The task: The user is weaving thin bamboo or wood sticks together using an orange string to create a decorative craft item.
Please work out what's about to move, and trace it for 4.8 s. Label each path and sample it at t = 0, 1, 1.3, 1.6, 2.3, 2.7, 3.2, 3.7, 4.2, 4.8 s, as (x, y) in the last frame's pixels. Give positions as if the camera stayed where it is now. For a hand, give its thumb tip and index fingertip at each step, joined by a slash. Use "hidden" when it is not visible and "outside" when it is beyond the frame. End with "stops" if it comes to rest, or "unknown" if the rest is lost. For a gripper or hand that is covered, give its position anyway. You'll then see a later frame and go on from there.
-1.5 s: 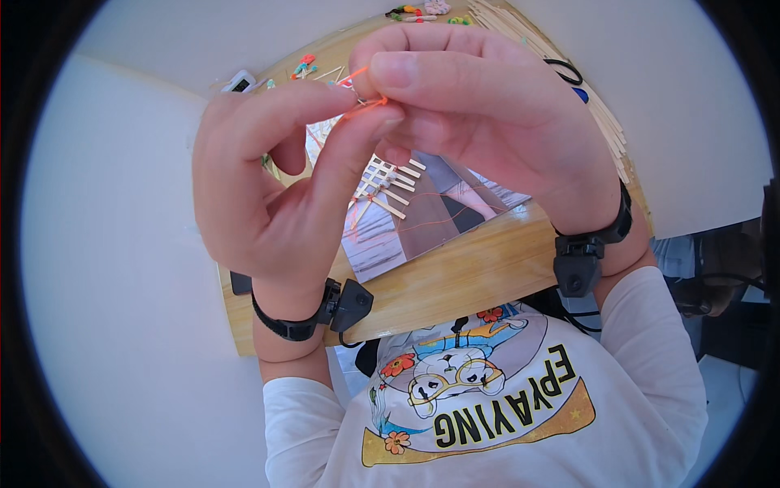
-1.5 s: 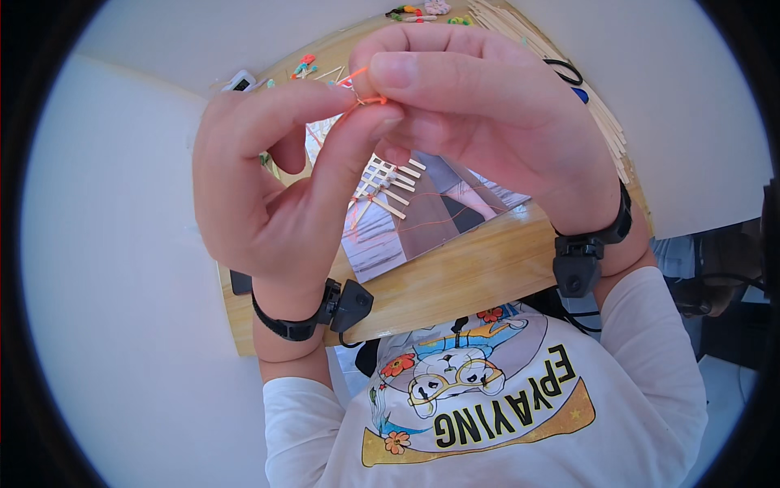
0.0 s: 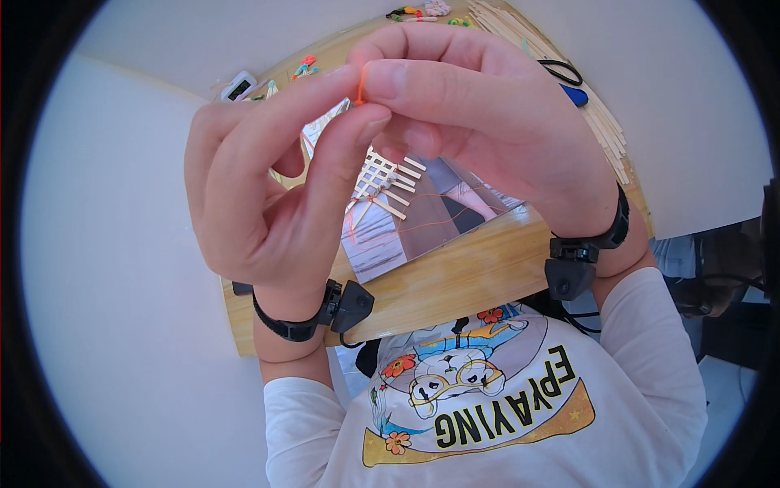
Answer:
orange string: (362, 83) (371, 107) (354, 81) (361, 79) (356, 89) (366, 82) (368, 75) (357, 69) (363, 75) (380, 46)
left hand: (335, 115)/(330, 82) (342, 119)/(340, 104) (332, 99)/(310, 80) (327, 84)/(315, 72) (317, 84)/(322, 76) (337, 106)/(335, 77) (342, 100)/(336, 79) (337, 89)/(329, 71) (348, 90)/(343, 75) (324, 78)/(315, 74)
right hand: (377, 68)/(344, 93) (383, 63)/(350, 111) (363, 86)/(352, 108) (380, 109)/(364, 119) (385, 128)/(377, 119) (382, 116)/(379, 99) (406, 117)/(397, 94) (390, 98)/(387, 76) (386, 83)/(386, 60) (455, 21)/(450, 12)

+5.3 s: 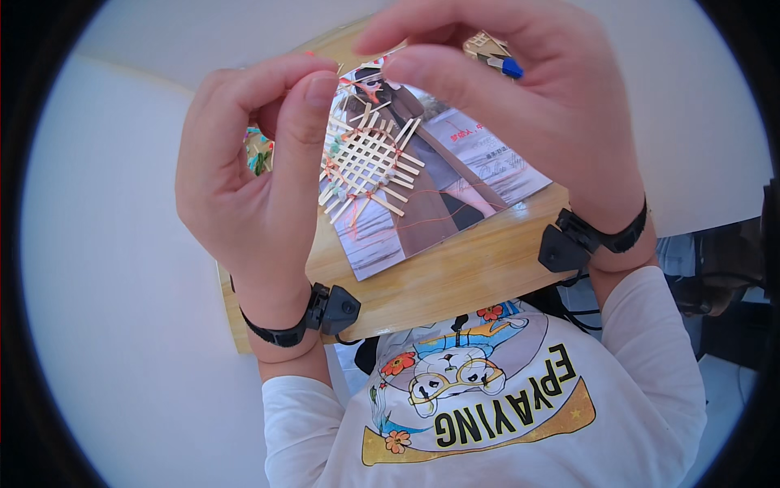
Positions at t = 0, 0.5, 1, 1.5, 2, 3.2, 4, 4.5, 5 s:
orange string: (347, 68) (359, 63) (385, 88) (352, 64) (355, 68) (364, 89) (372, 91) (361, 63) (363, 69)
left hand: (310, 81)/(309, 75) (322, 82)/(314, 62) (340, 89)/(345, 57) (332, 99)/(343, 82) (325, 90)/(299, 67) (334, 92)/(328, 81) (334, 106)/(330, 89) (337, 83)/(329, 67) (346, 88)/(337, 75)
right hand: (421, 32)/(399, 30) (393, 58)/(368, 79) (405, 33)/(348, 73) (402, 42)/(344, 79) (387, 36)/(325, 50) (452, 123)/(411, 95) (442, 122)/(399, 93) (422, 109)/(390, 84) (380, 99)/(364, 77)

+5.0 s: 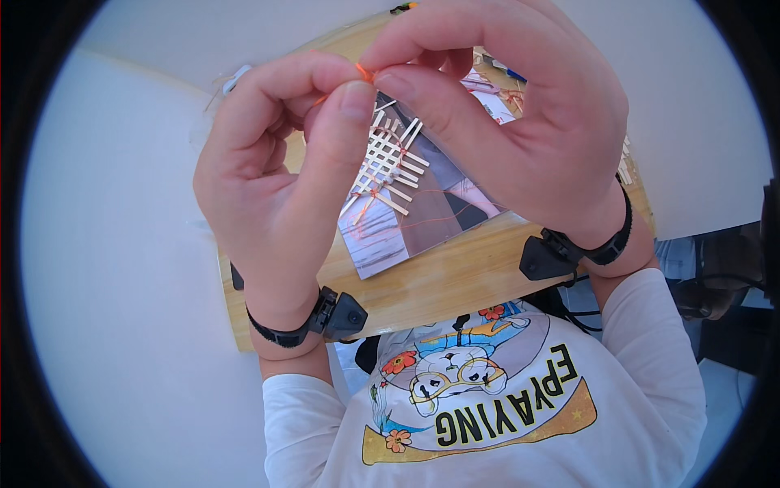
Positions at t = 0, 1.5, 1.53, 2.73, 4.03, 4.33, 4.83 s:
orange string: (364, 73) (388, 50) (381, 58) (384, 102) (392, 53) (381, 80) (381, 87)
left hand: (348, 91)/(339, 78) (323, 82)/(310, 67) (324, 83)/(311, 69) (350, 106)/(362, 98) (372, 81)/(338, 35) (374, 100)/(356, 59) (365, 104)/(346, 85)
right hand: (379, 104)/(365, 82) (419, 29)/(415, 23) (423, 27)/(417, 21) (401, 51)/(341, 94) (423, 10)/(348, 41) (405, 32)/(345, 82) (411, 38)/(326, 78)

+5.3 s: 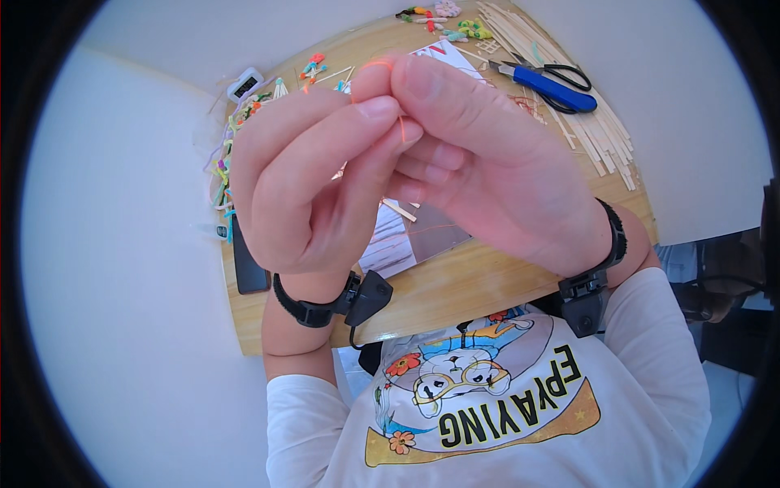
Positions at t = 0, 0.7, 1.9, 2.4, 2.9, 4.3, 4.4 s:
orange string: (401, 116) (394, 91) (405, 77) (406, 99) (381, 71) (209, 101) (201, 107)
left hand: (366, 124)/(361, 106) (382, 115)/(355, 86) (372, 114)/(368, 73) (387, 111)/(373, 82) (364, 101)/(358, 75) (102, 147)/(121, 125) (96, 156)/(113, 135)
right hand: (429, 47)/(333, 84) (431, 56)/(373, 84) (453, 120)/(393, 78) (469, 155)/(406, 98) (442, 184)/(381, 114) (413, 80)/(374, 139) (431, 56)/(392, 134)

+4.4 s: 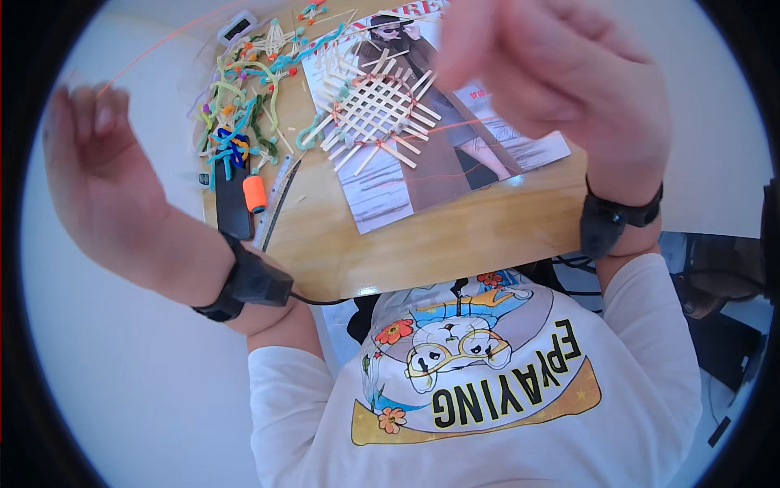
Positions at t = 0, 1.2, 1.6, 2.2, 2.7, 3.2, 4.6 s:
orange string: (195, 22) (545, 324) (543, 315) (504, 286) (549, 276) (648, 257) (425, 71)
woven bamboo stick lattice: (375, 107) (375, 107) (469, 164) (418, 89) (409, 86) stops
left hand: (66, 106)/(87, 78) (393, 133)/(366, 110) (436, 111)/(412, 104) (384, 73)/(370, 77) (380, 72)/(366, 75) (414, 125)/(406, 106) (77, 195)/(76, 229)
right hand: outside/(433, 68) (585, 335)/(570, 334) (578, 333)/(565, 330) (555, 354)/(533, 351) (657, 366)/(632, 365) (737, 359)/(721, 361) (639, 140)/(624, 152)

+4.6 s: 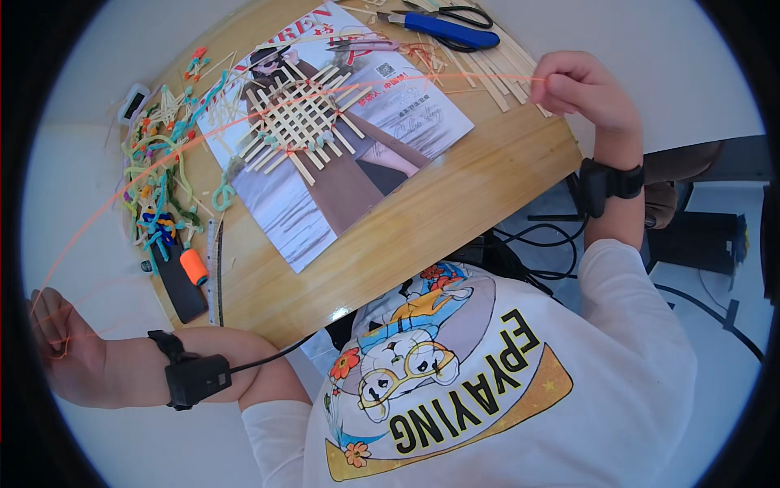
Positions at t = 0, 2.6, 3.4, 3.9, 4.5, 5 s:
orange string: (268, 107) (116, 251) (244, 142) (352, 147) (375, 158) (359, 178)
right hand: (547, 84)/(535, 101) outside (304, 95)/(357, 124) (463, 83)/(480, 122) (479, 21)/(440, 25) (347, 120)/(332, 134)

